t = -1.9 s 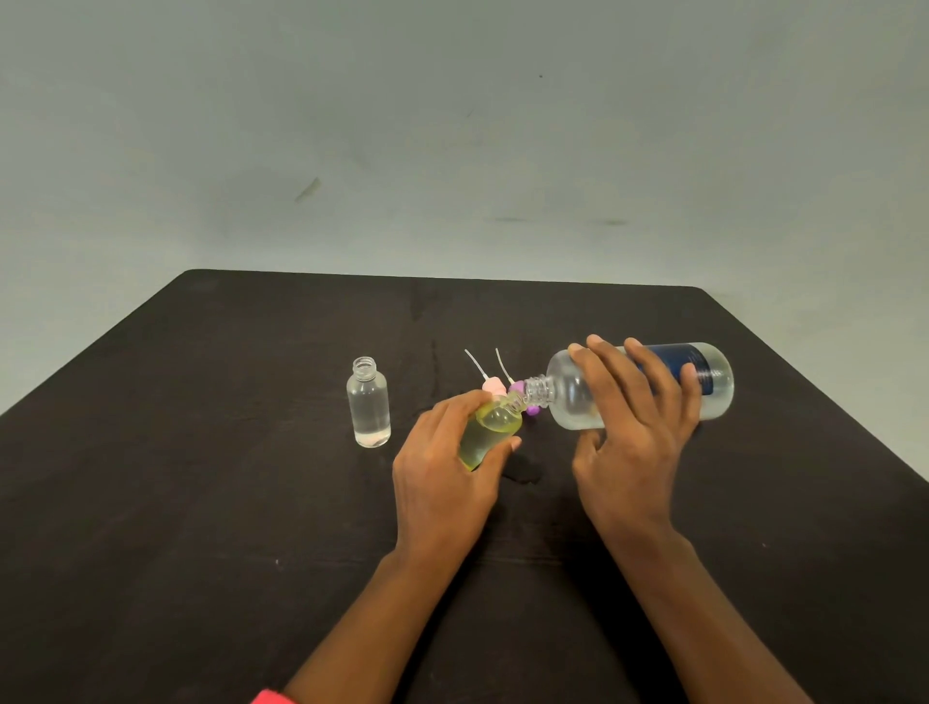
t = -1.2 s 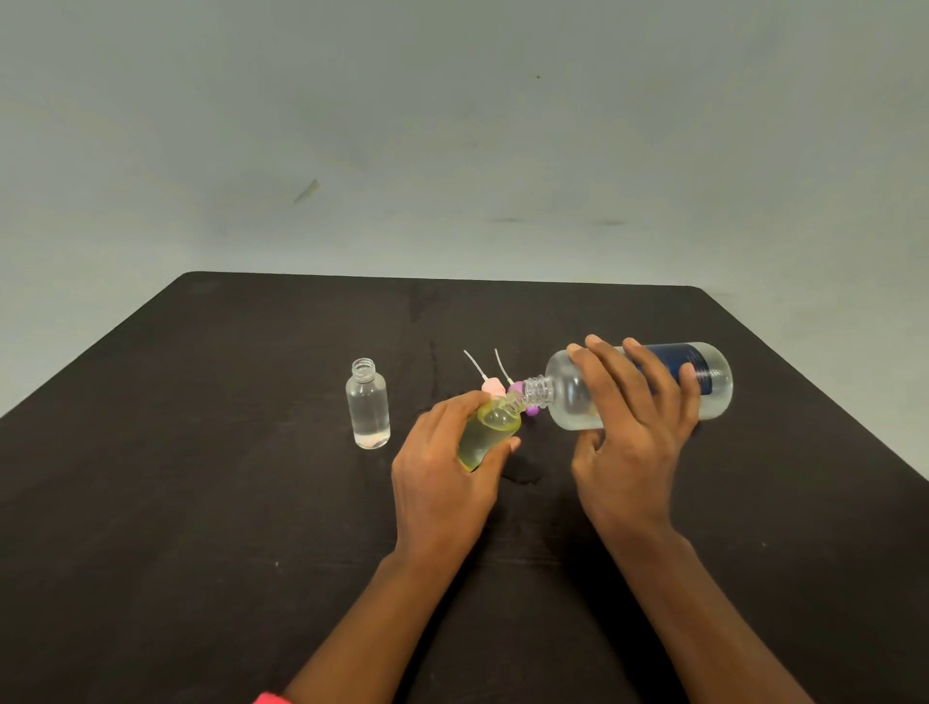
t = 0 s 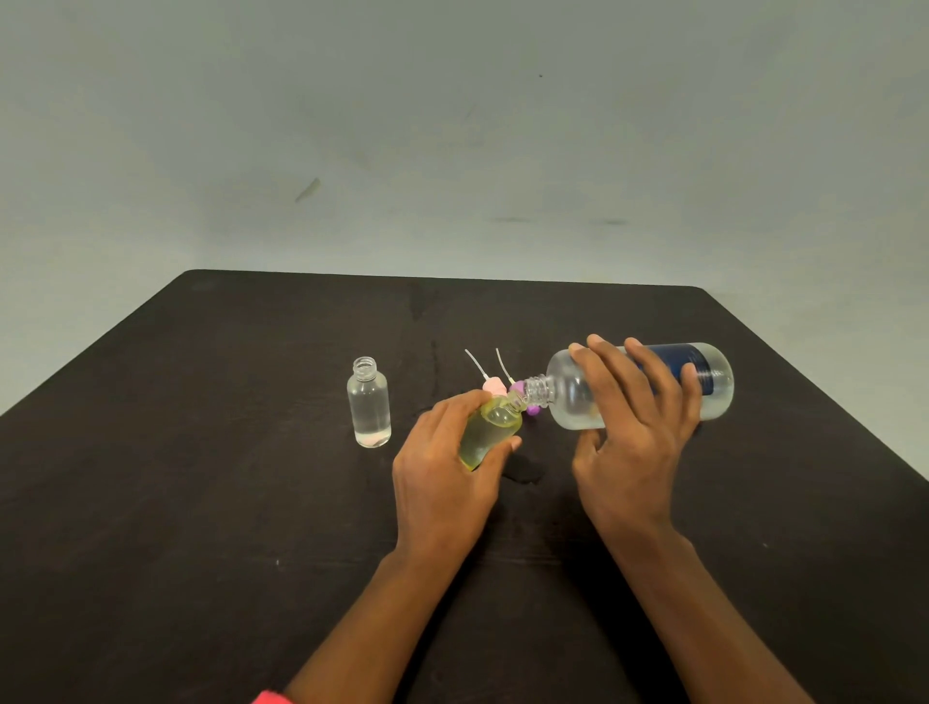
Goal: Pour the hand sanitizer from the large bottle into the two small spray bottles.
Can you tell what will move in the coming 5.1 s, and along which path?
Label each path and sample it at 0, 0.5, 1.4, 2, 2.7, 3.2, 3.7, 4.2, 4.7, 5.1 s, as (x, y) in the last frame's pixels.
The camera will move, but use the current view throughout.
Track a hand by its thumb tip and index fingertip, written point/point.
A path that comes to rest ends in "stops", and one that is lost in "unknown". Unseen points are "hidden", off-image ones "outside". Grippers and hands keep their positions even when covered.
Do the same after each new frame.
large clear sanitizer bottle with blue label: (634, 386) (633, 386) (633, 386) (634, 386) (633, 386) (632, 387) (630, 386) (625, 389) (591, 397) (604, 386)
small yellowish spray bottle: (489, 430) (489, 429) (490, 429) (489, 430) (490, 430) (492, 433) (492, 433) (493, 431) (491, 424) (474, 415)
left hand: (518, 441)/(493, 391) (518, 441)/(492, 393) (519, 441)/(493, 393) (519, 441)/(494, 394) (522, 442)/(494, 396) (522, 445)/(492, 400) (523, 444)/(492, 400) (527, 441)/(495, 396) (524, 436)/(486, 392) (506, 423)/(472, 389)
right hand: (609, 413)/(589, 339) (605, 412)/(589, 340) (607, 413)/(588, 341) (610, 414)/(590, 341) (609, 414)/(588, 341) (609, 412)/(587, 341) (605, 413)/(588, 339) (597, 421)/(590, 342) (552, 417)/(578, 349) (557, 393)/(643, 333)

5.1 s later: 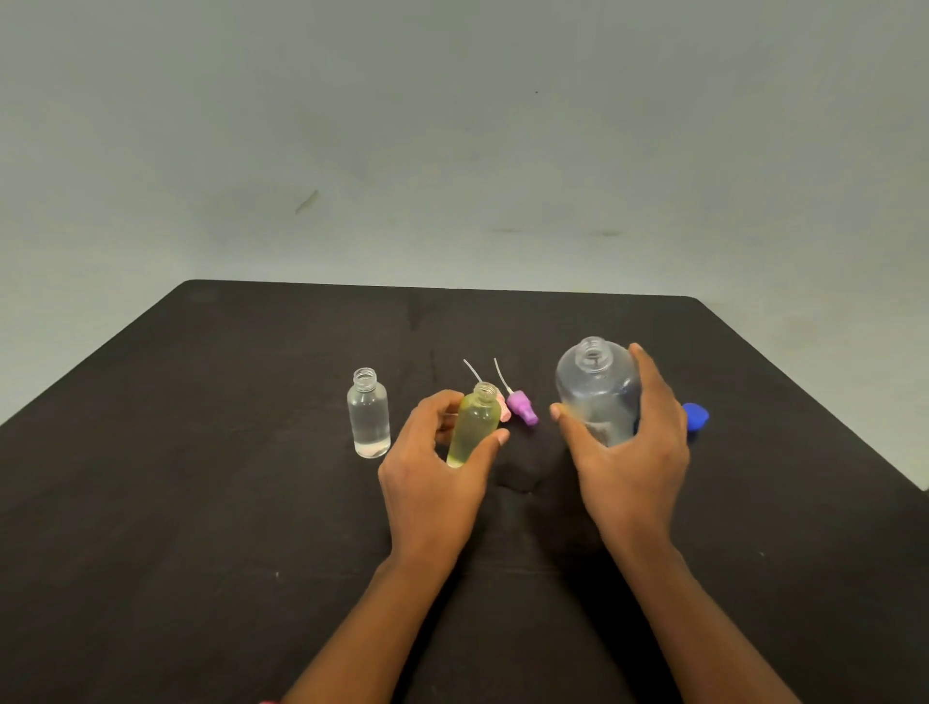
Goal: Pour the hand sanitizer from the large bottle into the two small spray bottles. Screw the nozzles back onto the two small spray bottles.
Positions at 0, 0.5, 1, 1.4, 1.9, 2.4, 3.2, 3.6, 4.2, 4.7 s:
large clear sanitizer bottle with blue label: (601, 398) (623, 391) (619, 357) (618, 351) stops
small yellowish spray bottle: (473, 425) (445, 418) (430, 414) (434, 411) (439, 410) (443, 409) (445, 411) (446, 413) (461, 421) (462, 422)
purple spray nozzle with tube: (523, 408) (523, 408) (523, 408) (523, 408) (523, 408) (548, 387) (553, 352) (549, 355) (488, 378) (485, 381)
left hand: (504, 434)/(472, 400) (473, 422)/(439, 397) (458, 420)/(425, 388) (461, 415)/(430, 382) (467, 417)/(439, 383) (470, 418)/(441, 382) (472, 421)/(450, 385) (472, 422)/(449, 383) (481, 430)/(467, 385) (480, 428)/(465, 383)
right hand: (555, 404)/(639, 345) (579, 393)/(671, 344) (578, 368)/(654, 317) (573, 369)/(667, 319) (542, 379)/(550, 326) (546, 388)/(533, 361) (561, 339)/(556, 343) (548, 343)/(552, 340) (490, 388)/(504, 334) (494, 390)/(483, 342)

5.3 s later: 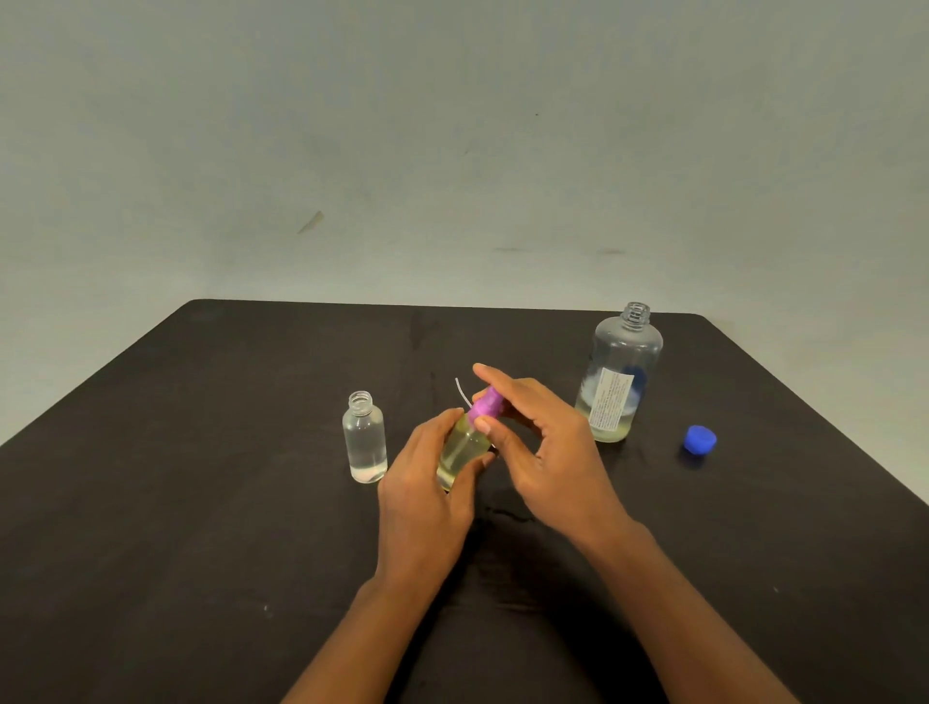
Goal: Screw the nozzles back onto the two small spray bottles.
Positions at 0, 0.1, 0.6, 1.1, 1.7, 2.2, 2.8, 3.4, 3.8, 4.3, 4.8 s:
small yellowish spray bottle: (463, 451) (461, 451) (462, 450) (465, 454) (463, 452) (466, 449) (463, 446) (459, 446) (458, 444) (533, 424) (530, 422)
purple spray nozzle with tube: (486, 406) (483, 407) (492, 400) (499, 406) (497, 402) (490, 399) (491, 399) (492, 401) (497, 398) (551, 382) (546, 377)
left hand: (482, 458)/(469, 411) (480, 458)/(466, 409) (485, 456)/(471, 412) (488, 457)/(477, 410) (491, 457)/(478, 408) (493, 453)/(472, 404) (494, 453)/(475, 405) (493, 453)/(473, 407) (495, 454)/(469, 405) (456, 428)/(417, 395) (429, 423)/(338, 380)
right hand: (479, 419)/(476, 365) (482, 422)/(470, 369) (472, 416)/(492, 354) (467, 419)/(486, 385) (471, 420)/(493, 372) (481, 421)/(475, 375) (478, 412)/(488, 357) (475, 417)/(487, 371) (473, 413)/(489, 378) (532, 387)/(550, 355) (531, 392)/(557, 344)

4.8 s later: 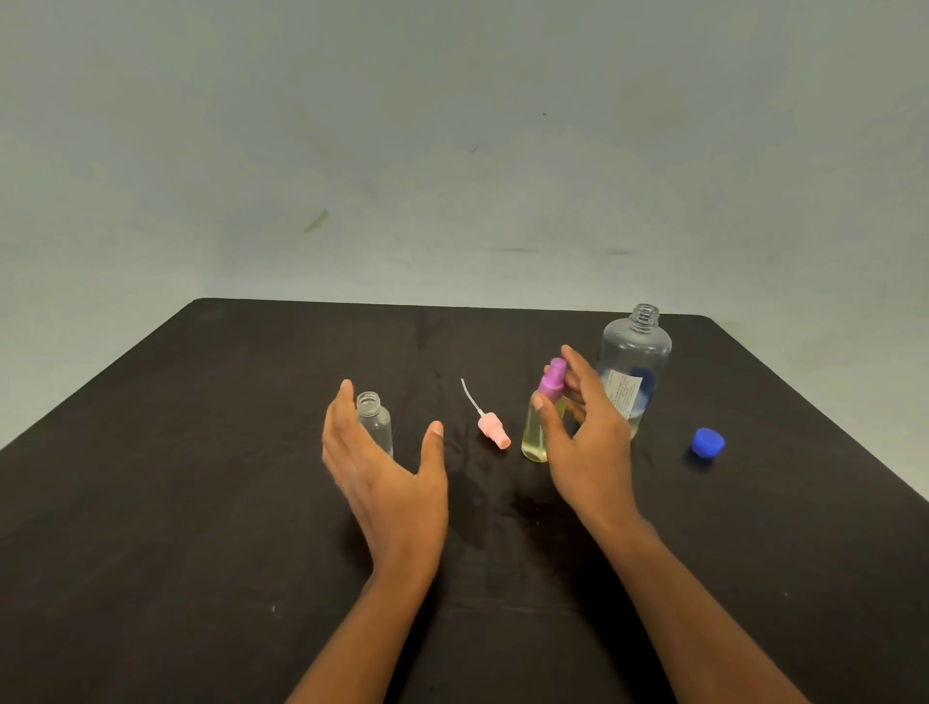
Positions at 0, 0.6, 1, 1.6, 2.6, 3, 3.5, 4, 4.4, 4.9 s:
small clear spray bottle: (373, 430) (372, 435) (374, 434) (379, 434) (402, 430) (419, 430) (437, 432) (466, 450) (463, 448) (457, 448)
pink spray nozzle with tube: (495, 431) (487, 425) (481, 438) (477, 443) (531, 373) (522, 392) (521, 393) (497, 410) (486, 405) (480, 406)
left hand: (436, 424)/(345, 380) (393, 431)/(358, 398) (395, 434)/(364, 399) (399, 433)/(371, 399) (421, 432)/(397, 394) (433, 437)/(414, 395) (449, 444)/(443, 398) (481, 457)/(475, 406) (482, 452)/(481, 405) (480, 451)/(471, 404)
right hand: (538, 394)/(565, 346) (467, 440)/(481, 442) (466, 452)/(484, 452) (497, 477)/(492, 462) (552, 381)/(542, 356) (548, 388)/(526, 373) (541, 391)/(529, 366) (484, 408)/(490, 393) (475, 413)/(489, 358) (468, 421)/(495, 359)

